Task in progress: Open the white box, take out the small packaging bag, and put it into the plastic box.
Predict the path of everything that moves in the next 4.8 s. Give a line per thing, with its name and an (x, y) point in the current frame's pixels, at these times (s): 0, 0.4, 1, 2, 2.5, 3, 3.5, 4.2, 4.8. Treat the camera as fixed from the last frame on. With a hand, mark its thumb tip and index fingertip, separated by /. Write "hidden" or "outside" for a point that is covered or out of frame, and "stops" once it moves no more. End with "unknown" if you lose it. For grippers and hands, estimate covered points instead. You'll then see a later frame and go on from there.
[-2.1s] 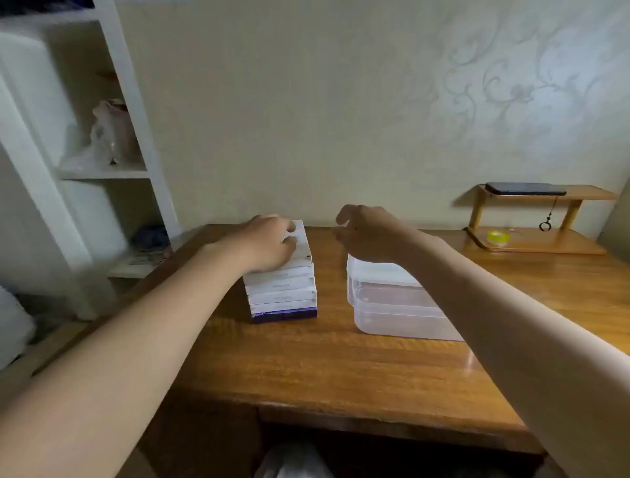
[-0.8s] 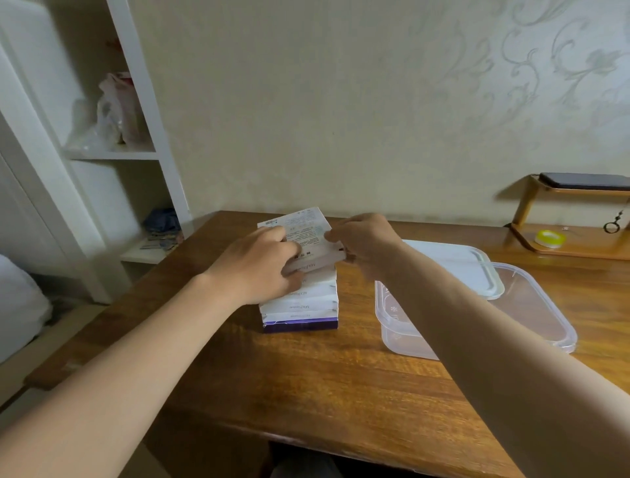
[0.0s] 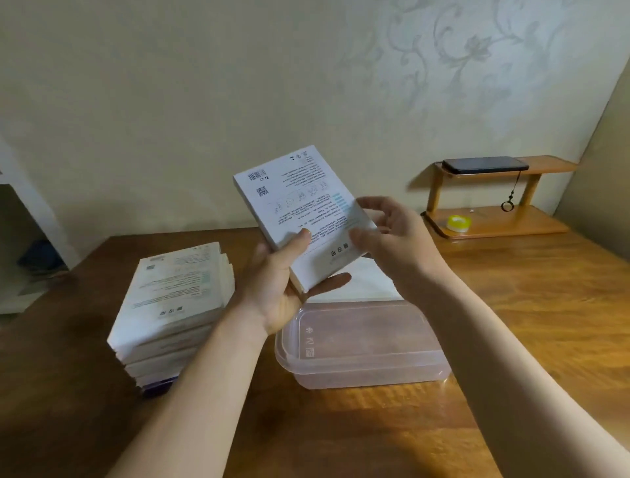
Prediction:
white cardboard box: (303, 215) (310, 215) (320, 218) (312, 196) (309, 198) (299, 195) (308, 194) (329, 200) (360, 206)
left hand: (312, 233)/(311, 209) (327, 247)/(316, 225) (331, 240)/(333, 212) (337, 222)/(322, 193) (327, 213)/(315, 187) (314, 204)/(300, 178) (326, 205)/(312, 171) (317, 200)/(332, 202) (369, 272)/(331, 170)
right hand: (355, 235)/(353, 205) (338, 242)/(355, 208) (356, 242)/(358, 205) (353, 212)/(367, 225) (371, 204)/(369, 220) (389, 197)/(388, 200) (359, 186)/(363, 194) (371, 192)/(362, 178) (390, 184)/(375, 165)

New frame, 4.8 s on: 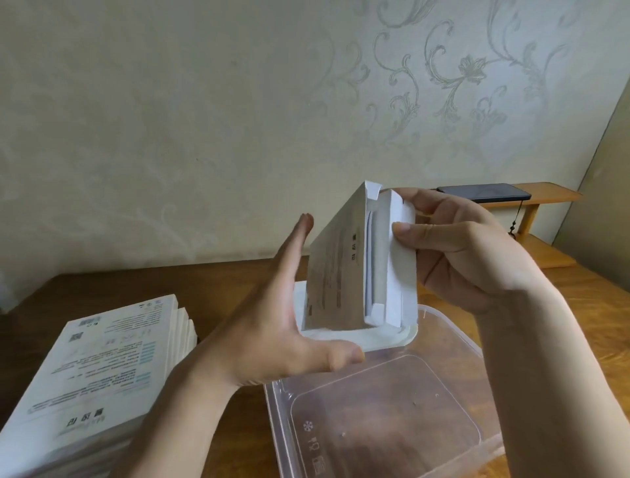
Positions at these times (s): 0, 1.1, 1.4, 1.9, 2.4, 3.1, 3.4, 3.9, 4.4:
white cardboard box: (349, 261) (291, 261) (291, 269) (300, 282) (283, 265) (297, 268) (290, 270) (284, 266) (287, 255)
small white sachet with teal label: hidden hidden hidden hidden (349, 255) (434, 290) (442, 313) (343, 385) (338, 441)
left hand: (364, 359)/(312, 213) (334, 301)/(278, 210) (331, 320)/(283, 216) (336, 336)/(301, 226) (327, 325)/(271, 212) (330, 320)/(277, 219) (320, 321)/(270, 221) (326, 300)/(252, 215) (331, 309)/(250, 211)
right hand: (389, 236)/(367, 206) (335, 261)/(321, 259) (334, 272)/(320, 280) (350, 289)/(331, 306) (340, 236)/(363, 256) (444, 225)/(445, 205) (450, 253)/(429, 213) (364, 348)/(371, 366) (338, 413)/(317, 366)

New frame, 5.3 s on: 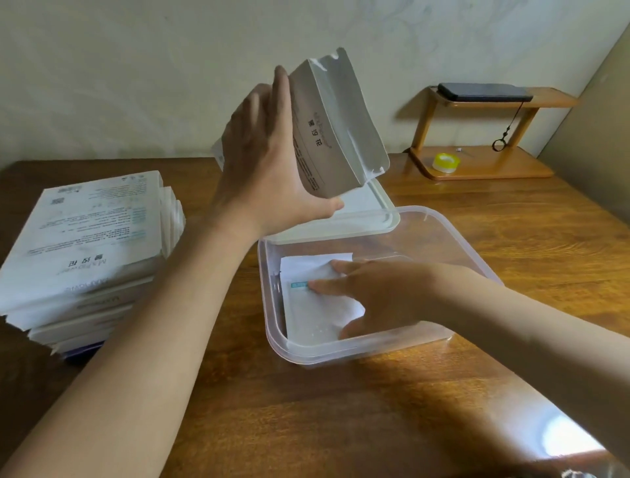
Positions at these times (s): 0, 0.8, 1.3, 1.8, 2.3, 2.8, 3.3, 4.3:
white cardboard box: (305, 133) (322, 146) (306, 138) (293, 149) (291, 147) (293, 147) (297, 148) (311, 155)
small white sachet with teal label: hidden hidden hidden hidden (406, 97) (416, 181) (399, 260) (371, 276)
left hand: (343, 199)/(274, 72) (352, 202)/(306, 81) (339, 174)/(292, 79) (325, 185)/(295, 87) (329, 190)/(292, 85) (318, 195)/(283, 91) (317, 198)/(284, 93) (331, 206)/(300, 97)
right hand: (335, 332)/(304, 278) (314, 316)/(296, 259) (371, 131)/(362, 127) (338, 153)/(318, 158) (429, 78)/(451, 66) (469, 142)/(437, 142) (385, 205)/(395, 222) (376, 308)/(345, 254)

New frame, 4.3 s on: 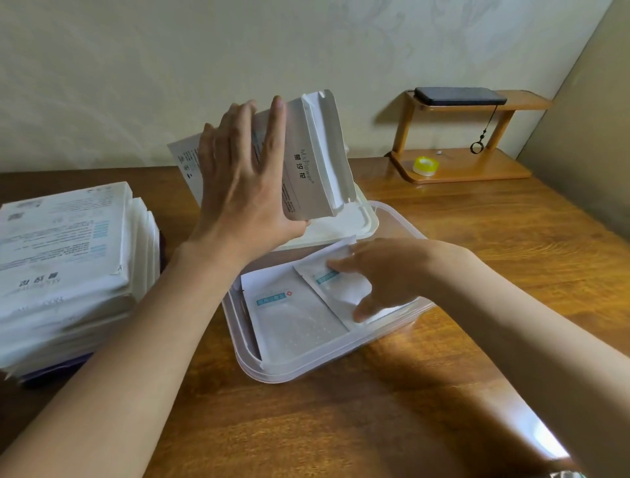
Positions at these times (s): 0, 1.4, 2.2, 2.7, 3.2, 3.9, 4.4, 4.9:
white cardboard box: (281, 163) (289, 171) (265, 200) (257, 197) (249, 206) (165, 147) (148, 201) (160, 206)
small white sachet with teal label: (346, 284) (349, 288) (354, 308) stops
small white sachet with teal label: hidden hidden hidden hidden hidden hidden (234, 188) (343, 165)
left hand: (305, 214)/(266, 105) (319, 227)/(301, 106) (295, 272)/(286, 140) (294, 270)/(268, 129) (284, 278)/(274, 131) (221, 233)/(202, 56) (196, 264)/(186, 145) (202, 264)/(193, 154)
right hand: (352, 316)/(323, 261) (317, 302)/(321, 256) (381, 148)/(365, 150) (301, 201)/(292, 203) (316, 205)/(297, 221) (245, 143)/(226, 161) (238, 170)/(255, 178) (381, 118)/(363, 90)

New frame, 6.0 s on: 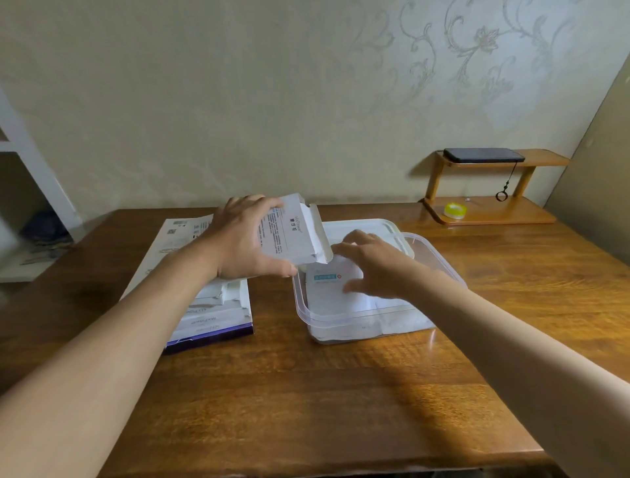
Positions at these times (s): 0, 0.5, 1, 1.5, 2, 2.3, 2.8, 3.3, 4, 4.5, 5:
white cardboard box: (268, 234) (274, 237) (275, 236) (272, 232) (270, 228) (271, 232) (274, 230) (278, 231) (288, 230) (297, 233) (302, 238)
small white sachet with teal label: (338, 291) (337, 299) (348, 300) stops
small white sachet with teal label: hidden hidden hidden hidden hidden hidden (351, 215) (419, 226) (394, 278) (396, 301) (401, 303)
left hand: (297, 269)/(283, 201) (299, 275)/(286, 204) (299, 275)/(287, 207) (300, 276)/(288, 204) (300, 270)/(290, 194) (301, 275)/(295, 196) (304, 273)/(291, 202) (304, 269)/(291, 200) (307, 267)/(296, 199) (315, 270)/(307, 201) (319, 276)/(310, 207)
right hand: (343, 284)/(328, 249) (327, 309)/(324, 290) (339, 267)/(331, 260) (324, 240)/(315, 238) (312, 241)/(300, 229) (313, 242)/(309, 235) (381, 204)/(370, 183) (399, 185)/(405, 190) (397, 253)/(399, 244) (382, 322)/(361, 281) (380, 314)/(371, 283)

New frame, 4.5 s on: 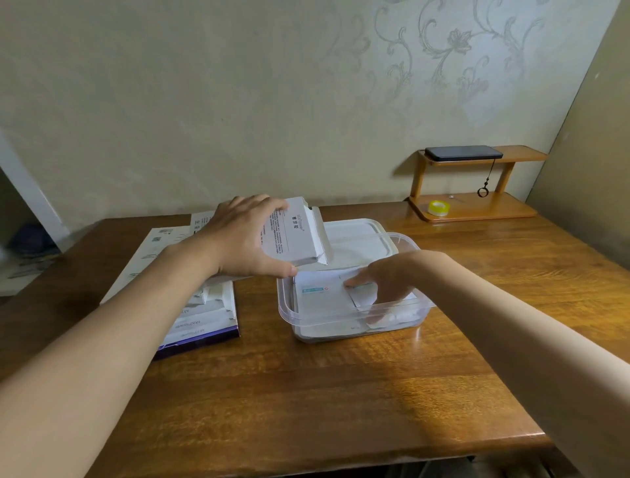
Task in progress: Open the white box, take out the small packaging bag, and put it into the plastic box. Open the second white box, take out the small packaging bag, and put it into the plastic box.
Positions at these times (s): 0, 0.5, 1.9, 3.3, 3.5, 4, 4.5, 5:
white cardboard box: (268, 235) (272, 239) (595, 277) (434, 289) stops
white cardboard box: (150, 252) (150, 252) (150, 252) (163, 267) (166, 267) (227, 203) (311, 176) (306, 177)
small white sachet with teal label: (379, 299) (385, 301) (386, 286) stops
left hand: (295, 271)/(288, 204) (299, 277)/(290, 210) (508, 288)/(512, 284) (138, 257)/(126, 234) (151, 263)/(141, 257) (234, 210)/(225, 202) (310, 191)/(298, 175) (310, 193)/(300, 178)
right hand: (365, 319)/(345, 280) (363, 312)/(356, 282) (594, 276)/(595, 285) (210, 244)/(211, 248) (209, 249)/(208, 253) (272, 205)/(271, 187) (342, 204)/(325, 200) (334, 200)/(322, 200)

